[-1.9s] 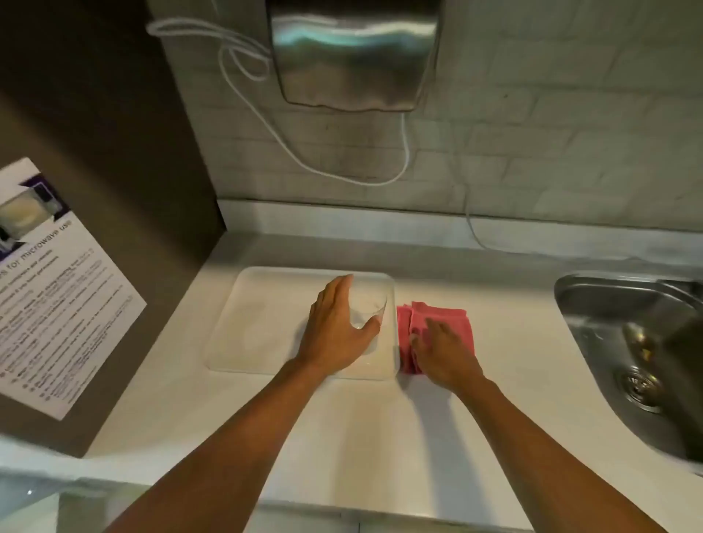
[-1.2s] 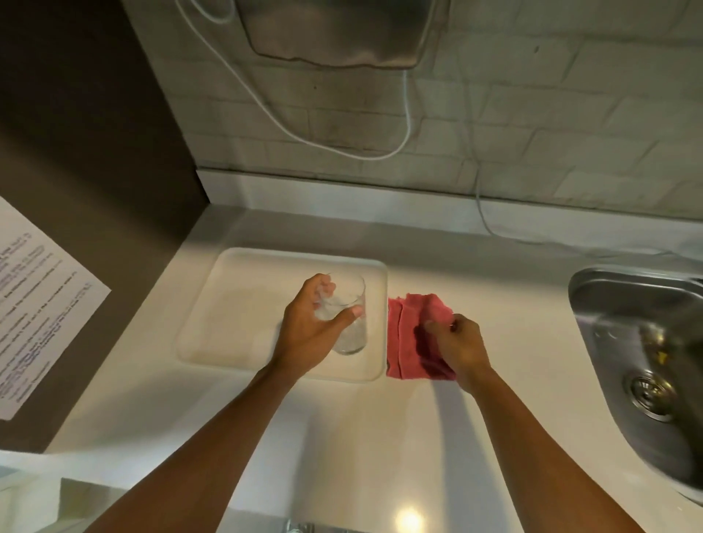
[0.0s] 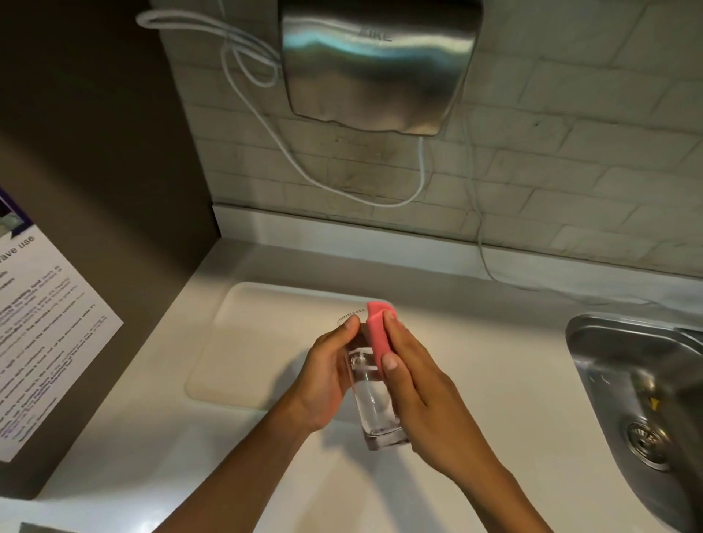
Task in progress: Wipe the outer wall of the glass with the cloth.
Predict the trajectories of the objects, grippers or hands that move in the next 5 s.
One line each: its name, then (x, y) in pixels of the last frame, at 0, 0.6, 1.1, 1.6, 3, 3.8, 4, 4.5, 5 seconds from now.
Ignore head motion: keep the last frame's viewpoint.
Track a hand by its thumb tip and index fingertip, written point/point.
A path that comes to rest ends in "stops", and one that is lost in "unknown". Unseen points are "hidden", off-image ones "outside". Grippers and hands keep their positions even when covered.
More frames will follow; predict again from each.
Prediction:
clear drinking glass: (372, 380) (361, 379) (349, 365) (347, 362) (347, 368) (355, 377) (353, 367) (347, 362) (343, 363)
pink-red cloth: (379, 339) (370, 364) (359, 362) (358, 352) (367, 360) (373, 343) (371, 362) (361, 360) (353, 353)
left hand: (356, 316)/(388, 320) (340, 318)/(375, 335) (331, 301)/(366, 322) (333, 306)/(363, 320) (334, 307)/(361, 322) (338, 320)/(378, 331) (337, 310)/(377, 332) (322, 308)/(366, 327) (325, 309)/(365, 335)
right hand: (387, 354)/(376, 308) (373, 395)/(367, 337) (358, 382)/(354, 330) (340, 387)/(341, 326) (341, 388)/(353, 325) (372, 351)/(387, 302) (367, 374)/(373, 324) (349, 390)/(352, 332) (340, 384)/(338, 326)

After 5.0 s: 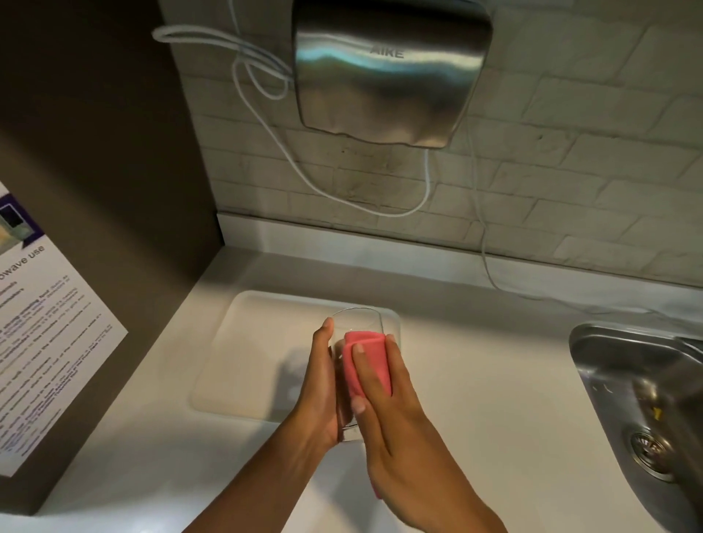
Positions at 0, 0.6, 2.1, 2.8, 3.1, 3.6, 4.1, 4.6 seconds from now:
clear drinking glass: (351, 374) (363, 366) (353, 383) (366, 392) (364, 377) (362, 379) (361, 372) (362, 380)
pink-red cloth: (368, 366) (377, 323) (376, 364) (378, 330) (377, 333) (379, 327) (377, 324) (378, 348)
left hand: (334, 319)/(373, 346) (339, 314)/(381, 333) (338, 323)/(378, 348) (358, 339)/(377, 350) (342, 322)/(375, 339) (343, 324)/(382, 341) (338, 317)/(377, 336) (336, 327)/(376, 348)
right hand: (354, 397)/(352, 337) (377, 330)/(379, 283) (361, 395)/(359, 331) (364, 361)/(374, 305) (373, 346)/(376, 297) (367, 346)/(372, 293) (368, 340)/(378, 290) (371, 352)/(381, 301)

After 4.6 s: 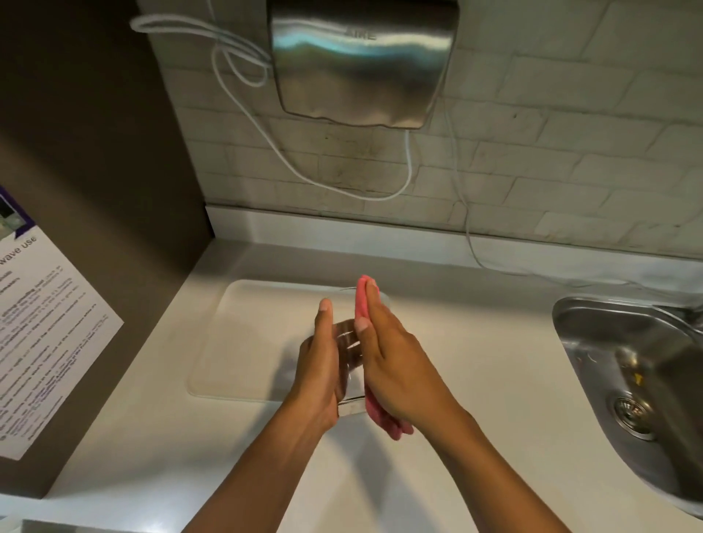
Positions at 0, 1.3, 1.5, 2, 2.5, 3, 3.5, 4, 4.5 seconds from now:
clear drinking glass: (351, 352) (352, 353) (340, 343) (340, 351) (337, 359) (340, 359) (328, 349) (328, 349) (327, 339)
pink-red cloth: (364, 316) (364, 297) (351, 335) (353, 307) (345, 310) (350, 306) (340, 338) (335, 343) (336, 328)
left hand: (324, 303)/(364, 322) (323, 300)/(368, 317) (318, 293)/(345, 322) (308, 303)/(360, 320) (317, 307)/(356, 312) (315, 307)/(359, 314) (297, 304)/(350, 314) (295, 305)/(349, 319) (301, 292)/(356, 308)
right hand: (357, 320)/(365, 274) (358, 309)/(367, 262) (329, 380)/(327, 313) (351, 329)/(357, 273) (338, 332)/(335, 279) (340, 324)/(344, 273) (335, 345)/(341, 289) (337, 353)/(337, 300) (328, 344)/(330, 290)

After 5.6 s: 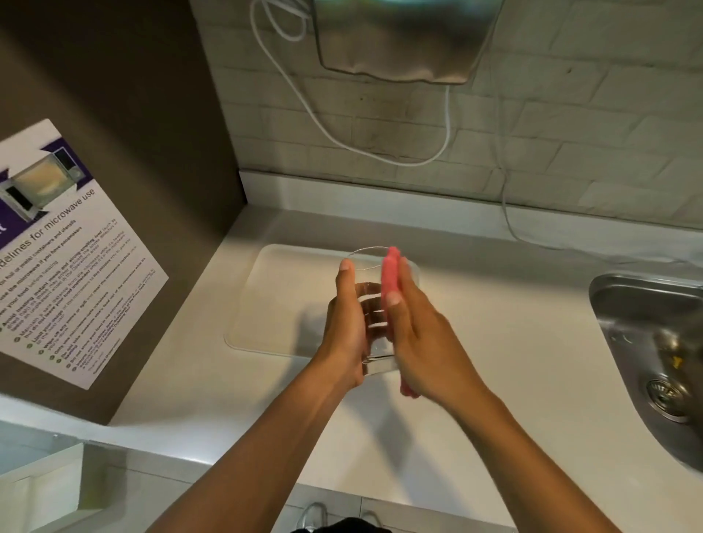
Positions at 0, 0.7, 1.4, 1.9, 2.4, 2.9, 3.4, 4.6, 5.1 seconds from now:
clear drinking glass: (373, 311) (378, 323) (371, 324) (370, 324) (369, 326) (369, 325) (362, 325) (347, 292) (350, 313)
pink-red cloth: (390, 288) (400, 319) (385, 304) (375, 291) (382, 287) (375, 276) (381, 280) (361, 297) (362, 304)
left hand: (346, 261)/(395, 288) (355, 271)/(396, 303) (348, 270)/(383, 295) (343, 271)/(389, 296) (347, 276)/(392, 296) (335, 277)/(390, 291) (328, 274)/(384, 290) (324, 236)/(376, 269) (323, 262)/(381, 286)
right hand: (390, 289)/(392, 246) (406, 271)/(402, 239) (384, 276)/(388, 240) (377, 294)/(380, 251) (376, 295)/(377, 252) (374, 289)/(380, 246) (374, 292)/(383, 249) (364, 311)/(363, 263) (356, 334)/(355, 281)

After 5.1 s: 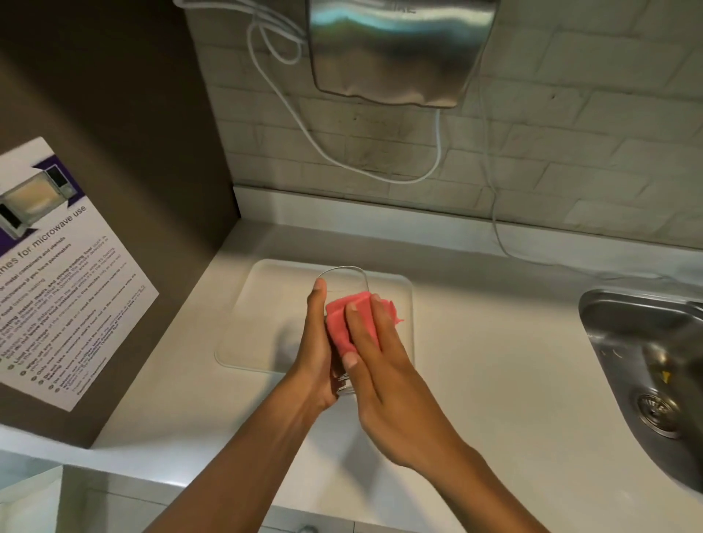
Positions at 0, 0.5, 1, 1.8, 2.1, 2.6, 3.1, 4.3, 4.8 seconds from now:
clear drinking glass: (343, 331) (350, 339) (359, 348) (345, 330) (344, 323) (351, 341) hidden (345, 326) (342, 330)
pink-red cloth: (355, 323) (355, 310) (365, 293) (372, 353) (370, 350) (365, 315) (343, 310) (361, 316) (358, 323)
left hand: (316, 279)/(374, 303) (361, 298)/(383, 306) (347, 288)/(385, 306) (326, 271)/(366, 310) (335, 280)/(373, 311) (349, 310)/(382, 316) (355, 323)/(373, 307) (334, 286)/(381, 292) (331, 287)/(376, 309)
right hand: (348, 353)/(348, 299) (349, 336)/(353, 281) (356, 315)/(365, 263) (370, 321)/(363, 283) (376, 322)/(363, 281) (358, 328)/(348, 293) (351, 331)/(332, 299) (361, 345)/(350, 298) (364, 342)/(338, 312)

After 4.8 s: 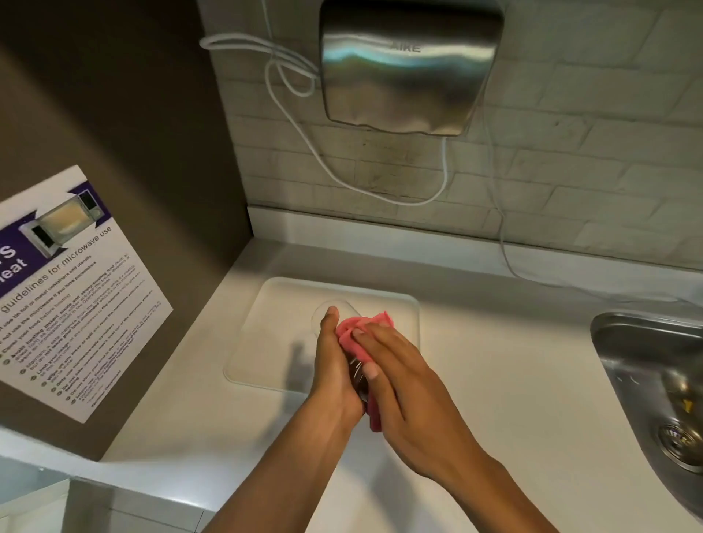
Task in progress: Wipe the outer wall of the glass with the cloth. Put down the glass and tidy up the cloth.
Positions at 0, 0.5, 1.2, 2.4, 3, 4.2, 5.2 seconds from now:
clear drinking glass: (347, 349) (349, 350) (337, 311) (378, 325) stops
pink-red cloth: (362, 343) (379, 357) (390, 379) (464, 375) (460, 369) (497, 397) (467, 355)
left hand: (337, 307)/(382, 329) (326, 318)/(377, 331) (315, 278)/(347, 296) (397, 331)/(365, 304) (443, 350)/(431, 336) (461, 376)/(457, 367) (432, 375)/(446, 378)
right hand: (368, 362)/(344, 332) (389, 349)/(370, 312) (397, 356)/(389, 326) (481, 373)/(460, 334) (484, 366)/(449, 329) (514, 373)/(514, 370) (498, 386)/(486, 384)

